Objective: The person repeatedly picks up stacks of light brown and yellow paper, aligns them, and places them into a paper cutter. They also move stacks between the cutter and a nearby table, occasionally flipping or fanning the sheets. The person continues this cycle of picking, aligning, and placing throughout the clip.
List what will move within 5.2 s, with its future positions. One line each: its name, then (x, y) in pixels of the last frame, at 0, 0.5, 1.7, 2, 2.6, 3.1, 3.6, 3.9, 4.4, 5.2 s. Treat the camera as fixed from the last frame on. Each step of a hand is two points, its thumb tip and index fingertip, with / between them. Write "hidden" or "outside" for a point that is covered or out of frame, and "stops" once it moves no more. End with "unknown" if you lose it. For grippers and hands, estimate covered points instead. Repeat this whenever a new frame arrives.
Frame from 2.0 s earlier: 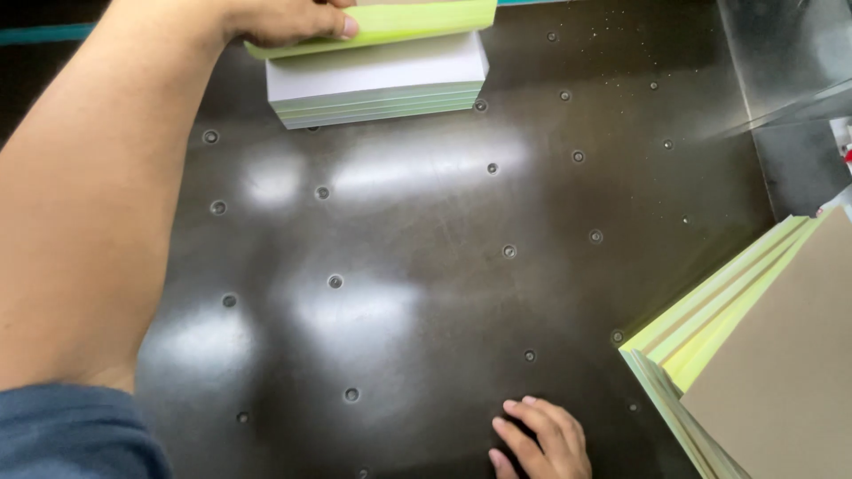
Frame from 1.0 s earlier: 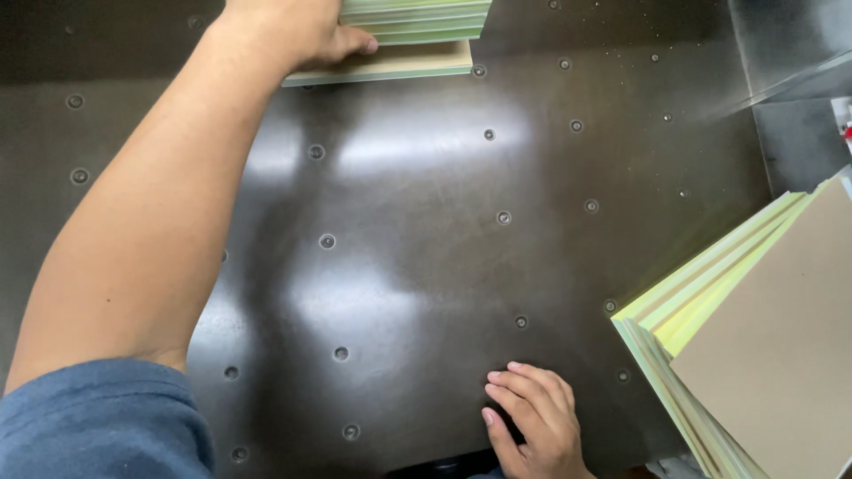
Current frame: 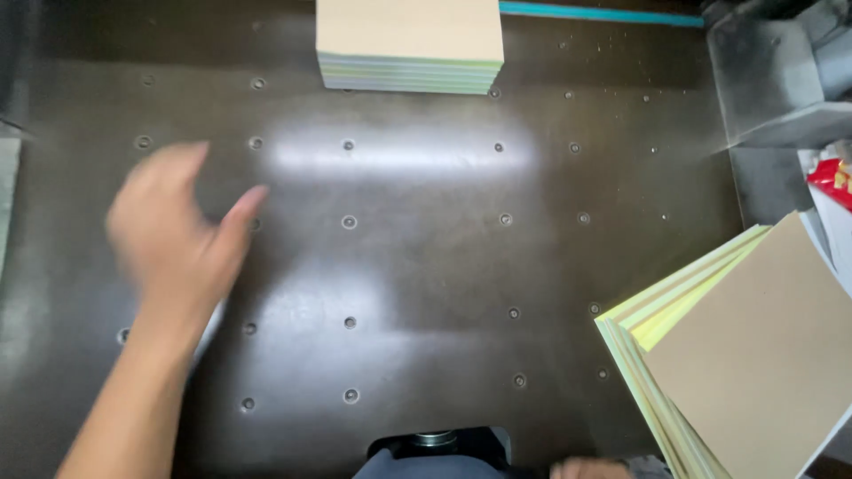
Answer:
brown-topped green paper stack: (409, 40) (409, 40) (409, 40) (409, 40) (409, 40) (409, 40) (336, 84) (157, 114) (152, 135) (152, 135)
brown-topped green paper stack: hidden hidden hidden hidden hidden outside outside outside outside (433, 115)
left hand: (247, 210)/(188, 174) outside/(160, 409) outside/(151, 426) outside/(156, 424) outside (331, 146)/(317, 132) (249, 95)/(237, 67) (74, 148)/(23, 112) outside (414, 183)/(377, 171)
right hand: (538, 470)/(541, 459) (685, 414)/(661, 370) (688, 426)/(662, 377) (679, 421)/(659, 379) outside (548, 122)/(548, 106) (414, 96)/(417, 99) (260, 120)/(286, 129) outside (521, 87)/(516, 85)

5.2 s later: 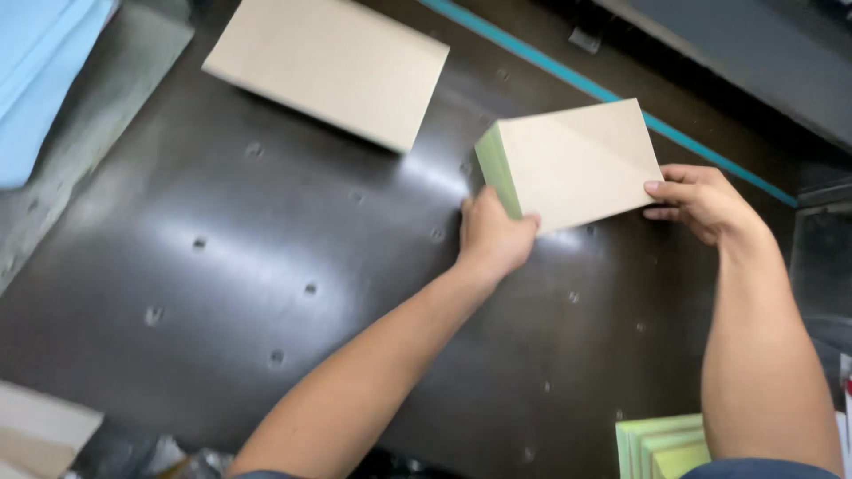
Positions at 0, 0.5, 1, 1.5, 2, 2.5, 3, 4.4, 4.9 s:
brown-topped green paper stack: (329, 69) (329, 69) (329, 69) (329, 69) hidden hidden hidden (365, 59) (384, 203)
brown-topped green paper stack: (570, 166) (426, 382) outside outside outside outside outside hidden hidden
left hand: (535, 216)/(501, 190) outside/(311, 456) outside outside outside outside outside outside (386, 74)/(375, 84)
right hand: (649, 178)/(641, 175) (537, 350)/(530, 321) unknown

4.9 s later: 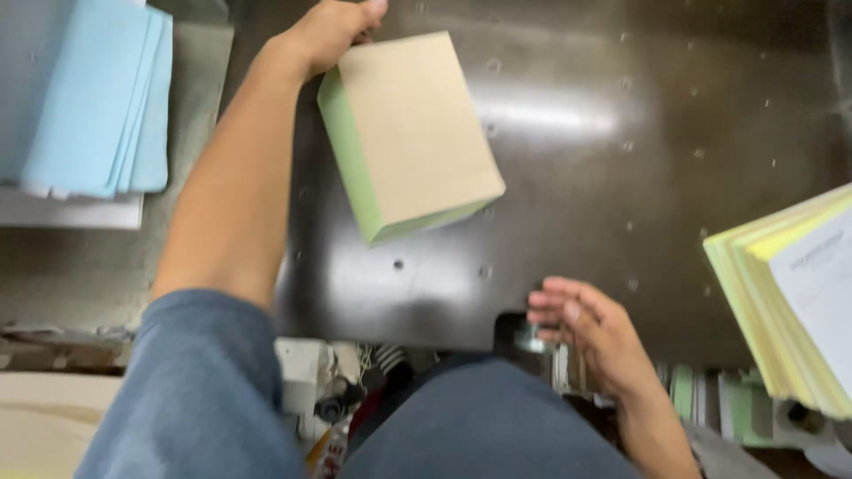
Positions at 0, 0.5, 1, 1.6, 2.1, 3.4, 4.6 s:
brown-topped green paper stack: (410, 136) (463, 257) (453, 348) (449, 203) (472, 218) (496, 230) (563, 213)
left hand: (376, 9)/(368, 30) (383, 246)/(373, 247) (395, 397)/(386, 357) (365, 246)/(359, 226) (394, 258)/(393, 210) (432, 262)/(404, 207) (623, 289)/(651, 199)
right hand: (565, 307)/(544, 289) (569, 310)/(544, 284) (551, 372)/(537, 322) (542, 260)/(596, 183) (553, 280)/(622, 201) (599, 286)/(654, 206) (546, 284)/(540, 261)

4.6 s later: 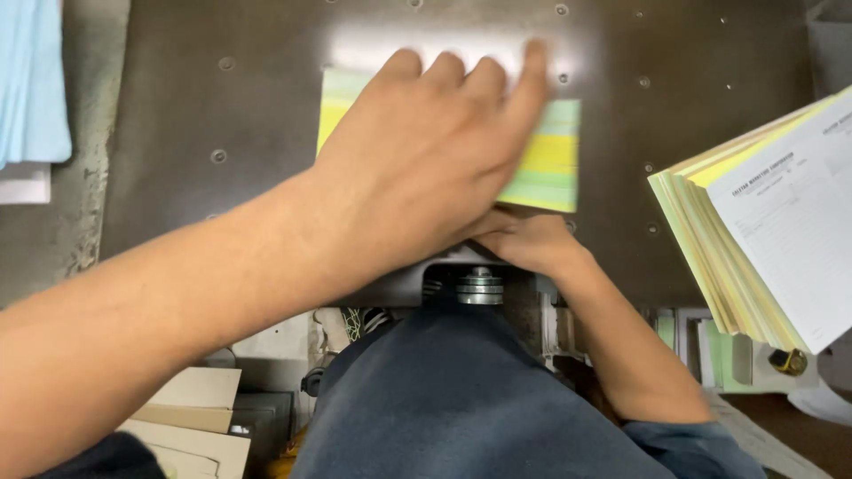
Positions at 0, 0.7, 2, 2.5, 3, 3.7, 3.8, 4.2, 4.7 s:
brown-topped green paper stack: (493, 153) (414, 155) (413, 220) (395, 296) (383, 309) outside outside outside outside
left hand: (503, 210)/(504, 100) (362, 227)/(333, 152) (318, 236)/(281, 202) (391, 358)/(388, 342) (307, 324)/(316, 321) outside/(262, 18) outside outside outside
right hand: (477, 228)/(471, 206) (527, 203)/(523, 111) (509, 284)/(498, 288) (437, 359)/(423, 356) (506, 300)/(480, 298) (431, 34)/(423, 46) outside outside outside

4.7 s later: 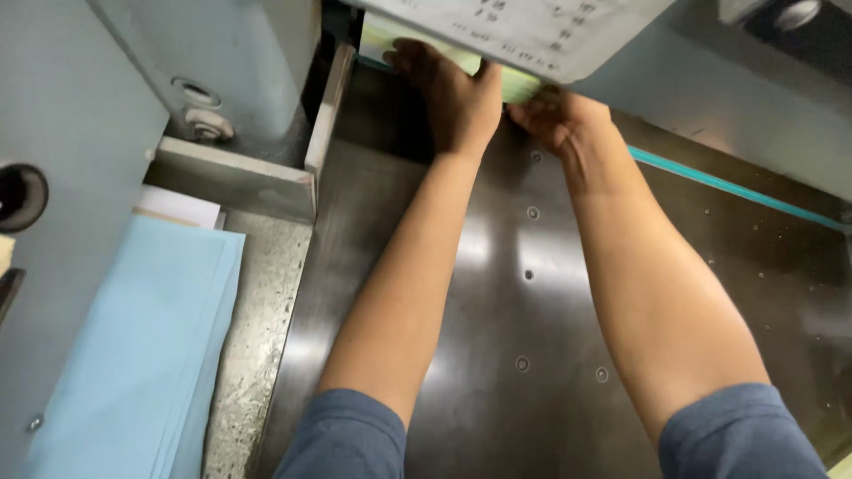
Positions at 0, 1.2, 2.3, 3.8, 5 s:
brown-topped green paper stack: (446, 56) (639, 140) (616, 139) (626, 97) (626, 97)
left hand: (502, 37)/(408, 23) (626, 123)/(598, 138) (634, 145)/(623, 128) outside outside
right hand: (564, 48)/(538, 68) (727, 156)/(709, 161) (652, 147)/(645, 138) outside outside

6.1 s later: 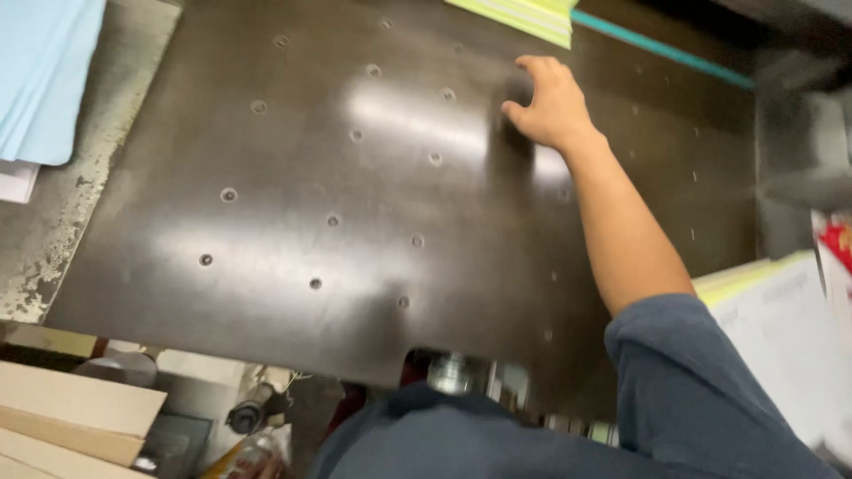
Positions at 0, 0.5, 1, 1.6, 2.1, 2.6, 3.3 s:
bunch of green paper trimmings: (522, 19) outside (481, 10) outside outside hidden hidden
right hand: (508, 110)/(521, 65) (484, 22)/outside (469, 18)/outside outside (354, 396)/(360, 387) (441, 475)/(445, 471) (520, 369)/(525, 374)

